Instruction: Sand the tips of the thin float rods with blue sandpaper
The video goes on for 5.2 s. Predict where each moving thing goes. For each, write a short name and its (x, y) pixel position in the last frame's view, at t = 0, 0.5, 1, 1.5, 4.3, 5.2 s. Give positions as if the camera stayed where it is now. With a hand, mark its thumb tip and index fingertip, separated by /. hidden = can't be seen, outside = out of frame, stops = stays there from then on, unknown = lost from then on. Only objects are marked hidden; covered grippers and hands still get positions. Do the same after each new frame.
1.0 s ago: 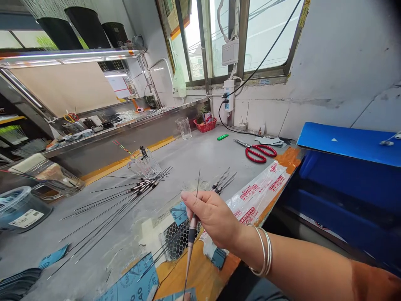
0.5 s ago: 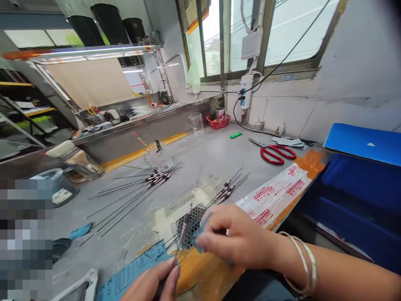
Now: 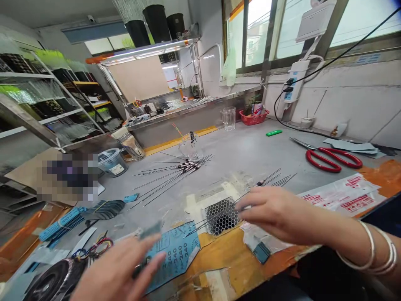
thin float rod with pink and black body: (244, 204) (242, 200) (237, 203) (239, 203) hidden (192, 239)
small folded blue sandpaper piece: (242, 203) (248, 197) (236, 204) (236, 201) (181, 235) (207, 228)
small gray-blue sandpaper piece: hidden (131, 241) (131, 240) (131, 240) (155, 236) (181, 244)
right hand: (252, 220)/(242, 226) (249, 208)/(245, 211) (238, 211)/(236, 213) (241, 210)/(239, 212) (187, 248)/(188, 247) (209, 234)/(207, 235)

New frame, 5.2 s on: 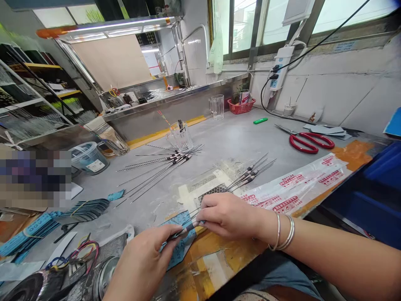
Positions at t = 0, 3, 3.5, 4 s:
small folded blue sandpaper piece: (202, 216) (179, 222) (199, 208) (202, 206)
small gray-blue sandpaper piece: (175, 236) hidden hidden (148, 237)
right hand: (204, 222)/(202, 222) (184, 237)/(192, 235) (202, 220)/(202, 222) (207, 218)/(208, 220)

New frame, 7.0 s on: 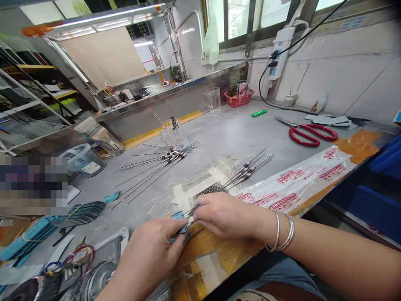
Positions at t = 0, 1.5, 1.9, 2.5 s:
thin float rod with pink and black body: (189, 222) (184, 227) (182, 230) hidden
small folded blue sandpaper piece: (195, 210) (193, 209) (181, 216) (163, 228)
right hand: (201, 221)/(203, 224) (199, 219)/(199, 223) (185, 235)/(193, 229) (174, 244)/(175, 243)

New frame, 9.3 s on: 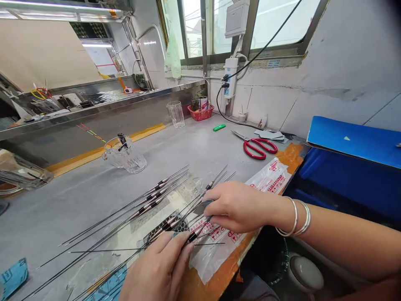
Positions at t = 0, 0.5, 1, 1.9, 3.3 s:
left hand: (189, 247)/(191, 238) (187, 248)/(193, 233) (189, 246)/(194, 230) (189, 244)/(197, 230) (190, 247)/(198, 229)
right hand: (213, 218)/(213, 219) (211, 223)/(212, 223) (210, 227)/(204, 228) (210, 226)/(210, 231) (209, 227)/(208, 232)

